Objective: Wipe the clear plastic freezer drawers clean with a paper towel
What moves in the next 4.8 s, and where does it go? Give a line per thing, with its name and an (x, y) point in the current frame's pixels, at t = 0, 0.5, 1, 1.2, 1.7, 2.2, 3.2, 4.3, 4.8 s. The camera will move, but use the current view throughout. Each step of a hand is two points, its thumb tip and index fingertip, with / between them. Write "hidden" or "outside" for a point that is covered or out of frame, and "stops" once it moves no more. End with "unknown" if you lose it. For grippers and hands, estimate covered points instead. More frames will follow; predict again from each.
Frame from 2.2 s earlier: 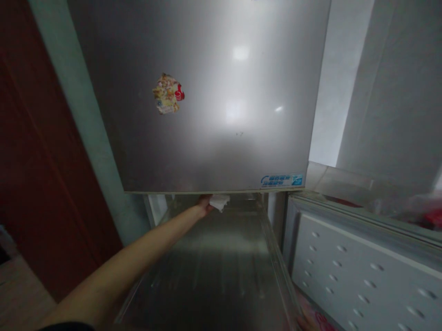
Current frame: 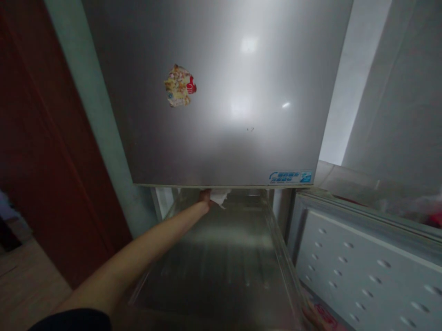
white paper towel: (219, 197) (216, 205) (211, 219) (230, 256) (260, 305) (248, 307) (276, 320) (275, 324) (185, 303)
clear plastic freezer drawer: hidden hidden (214, 272) (212, 272) (214, 265) (213, 263) stops

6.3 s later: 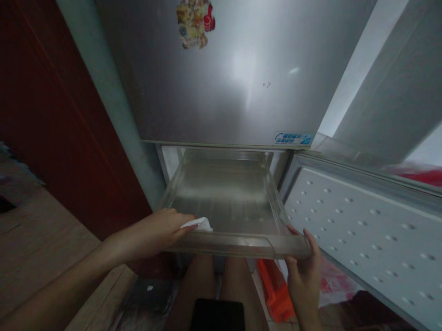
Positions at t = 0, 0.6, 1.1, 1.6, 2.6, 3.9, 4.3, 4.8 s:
white paper towel: (200, 224) (278, 237) (197, 224) (223, 228) (218, 233) (229, 230) (204, 222) (277, 235)
left hand: (198, 227)/(197, 239) (273, 243)/(264, 243) (200, 226)/(200, 241) (228, 230)/(225, 243) (209, 237)/(211, 241) (229, 231)/(225, 241) (210, 220)/(198, 240) (277, 238)/(265, 244)
right hand: (285, 252)/(301, 232) (285, 253)/(300, 232) (285, 252)/(299, 232) (285, 252)/(300, 231) (283, 256)/(298, 235) (265, 251)/(301, 230) stops

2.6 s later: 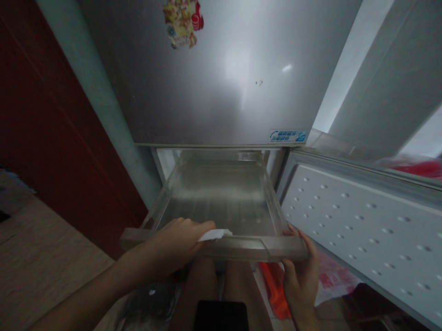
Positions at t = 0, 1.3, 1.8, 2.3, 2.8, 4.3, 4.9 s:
white paper towel: (215, 234) (227, 231) (201, 225) (275, 233) (192, 226) (214, 232) (270, 233)
left hand: (207, 239)/(209, 243) (227, 232)/(223, 242) (206, 222)/(196, 243) (275, 237)/(264, 243) (195, 229)/(196, 242) (207, 236)/(204, 240) (260, 240)/(254, 243)
right hand: (281, 255)/(296, 233) (264, 250)/(299, 228) stops

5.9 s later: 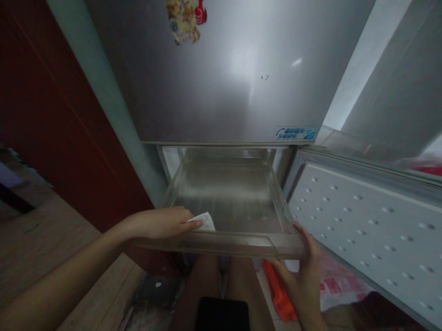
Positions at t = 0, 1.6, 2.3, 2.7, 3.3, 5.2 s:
white paper towel: (203, 222) (248, 230) (224, 230) (210, 226) (275, 248) hidden
left hand: (210, 221)/(193, 245) (250, 233)/(240, 241) (223, 231)/(219, 243) (217, 231)/(212, 243) (255, 249)/(257, 244) unknown

